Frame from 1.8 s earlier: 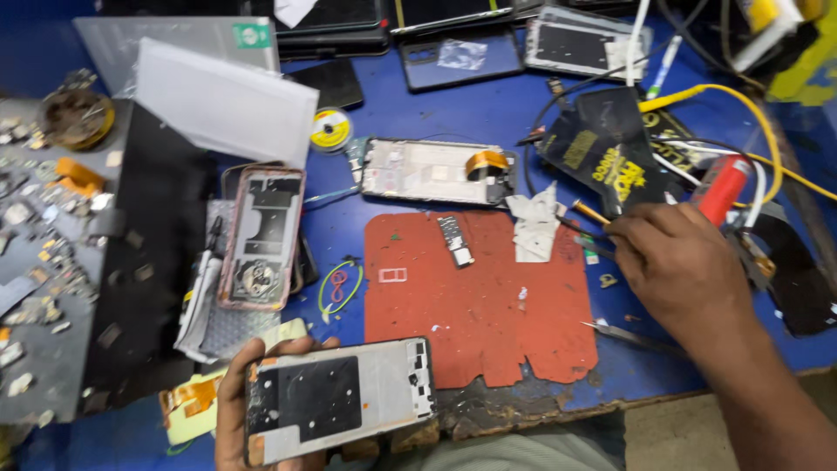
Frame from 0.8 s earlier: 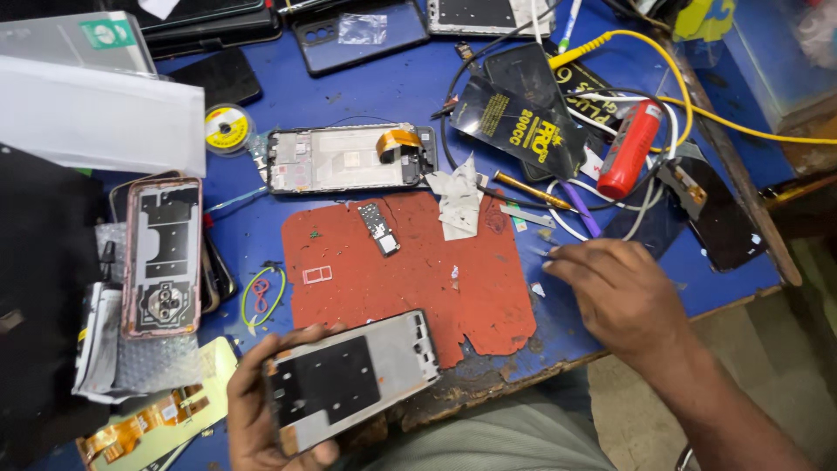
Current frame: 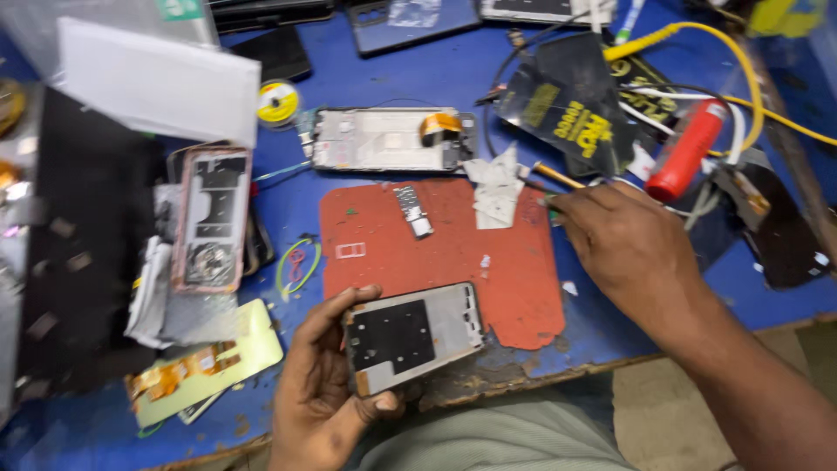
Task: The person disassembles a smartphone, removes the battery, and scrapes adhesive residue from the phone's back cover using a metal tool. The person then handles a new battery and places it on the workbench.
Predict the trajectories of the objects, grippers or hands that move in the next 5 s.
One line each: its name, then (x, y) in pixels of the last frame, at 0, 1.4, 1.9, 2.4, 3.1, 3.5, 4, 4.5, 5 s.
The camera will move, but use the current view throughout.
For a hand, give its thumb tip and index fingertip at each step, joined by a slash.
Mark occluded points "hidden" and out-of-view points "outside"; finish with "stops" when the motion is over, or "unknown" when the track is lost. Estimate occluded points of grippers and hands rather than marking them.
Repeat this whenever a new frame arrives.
silver phone frame with black patch: (415, 338) (417, 326) (426, 329) (336, 338) (466, 308) (563, 217) (511, 290) (495, 298) (502, 301)
thin metal scraper blade: hidden (614, 173) (606, 212) (616, 228) (512, 273) (608, 241) (549, 272) (498, 299) (440, 330)
left hand: (399, 395)/(353, 294) (384, 377)/(344, 292) (386, 392)/(353, 287) (284, 417)/(244, 312) (412, 397)/(390, 271) (469, 407)/(429, 316) (365, 375)/(336, 326) (450, 368)/(395, 277) (438, 362)/(405, 278)
right hand: (572, 219)/(562, 202) (620, 175)/(626, 151) (617, 216)/(623, 198) (627, 226)/(630, 209) (517, 358)/(501, 254) (579, 300)/(601, 198) (551, 337)/(521, 254) (516, 304)/(510, 279) (458, 335)/(450, 314)

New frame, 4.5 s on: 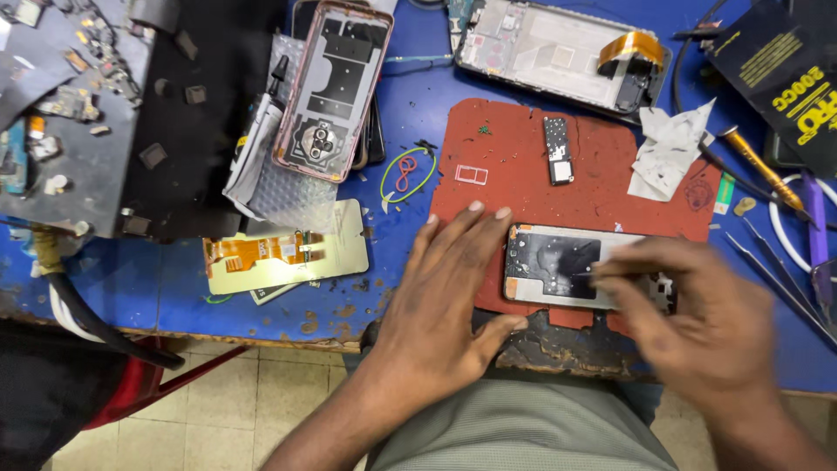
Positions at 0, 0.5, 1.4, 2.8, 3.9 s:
thin metal scraper blade: (598, 272) (524, 286) (524, 291) (521, 296) (519, 309)
right hand: (612, 283)/(619, 254) (537, 296)/(538, 272) (530, 297)/(535, 276) (527, 304)/(533, 283) (529, 315)/(531, 292)

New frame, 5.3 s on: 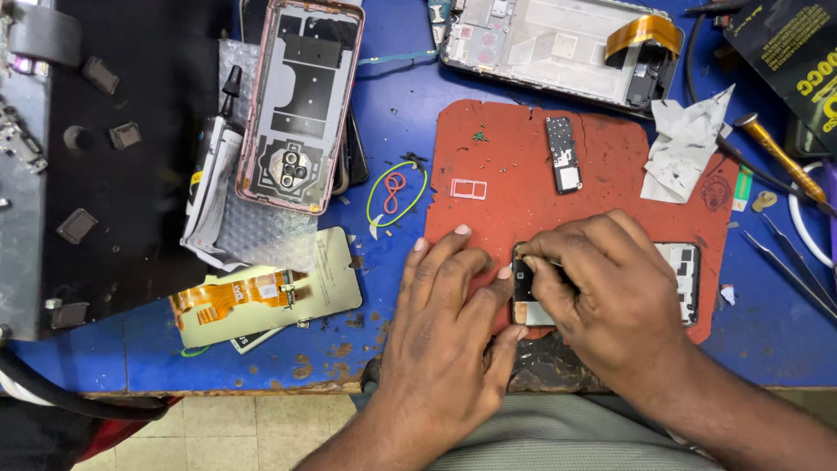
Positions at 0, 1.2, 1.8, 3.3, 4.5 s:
silver phone frame with black patch: (605, 284) (605, 283) (605, 283) (510, 279) (511, 296)
thin metal scraper blade: (522, 256) (524, 264) (521, 274) (726, 216) (525, 202)
left hand: (516, 331)/(507, 281) (514, 329)/(508, 288) (512, 329)/(506, 288) (515, 290)/(460, 199) (516, 240)/(505, 177)
right hand: (534, 264)/(533, 246) (536, 269)/(534, 251) (535, 278)/(533, 259) (730, 232)/(747, 220) (540, 214)/(543, 191)

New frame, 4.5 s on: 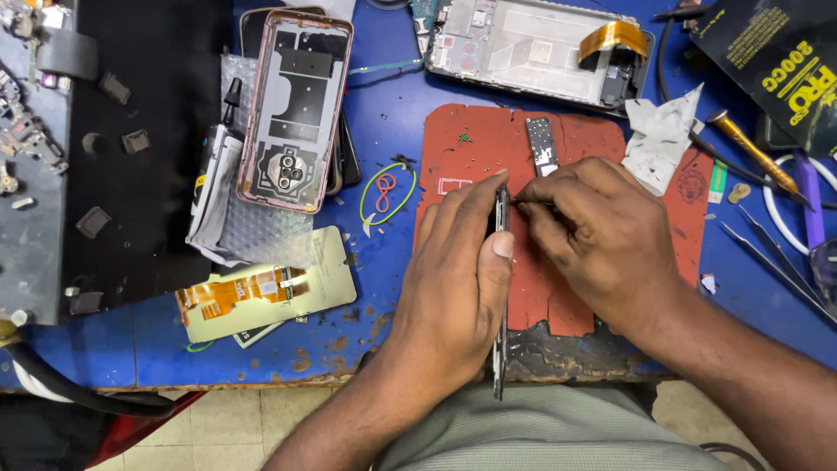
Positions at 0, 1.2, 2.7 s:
thin metal scraper blade: (515, 201) (517, 232) (515, 230)
right hand: (530, 213)/(532, 191) (526, 246)/(532, 226) (527, 243)/(531, 223)

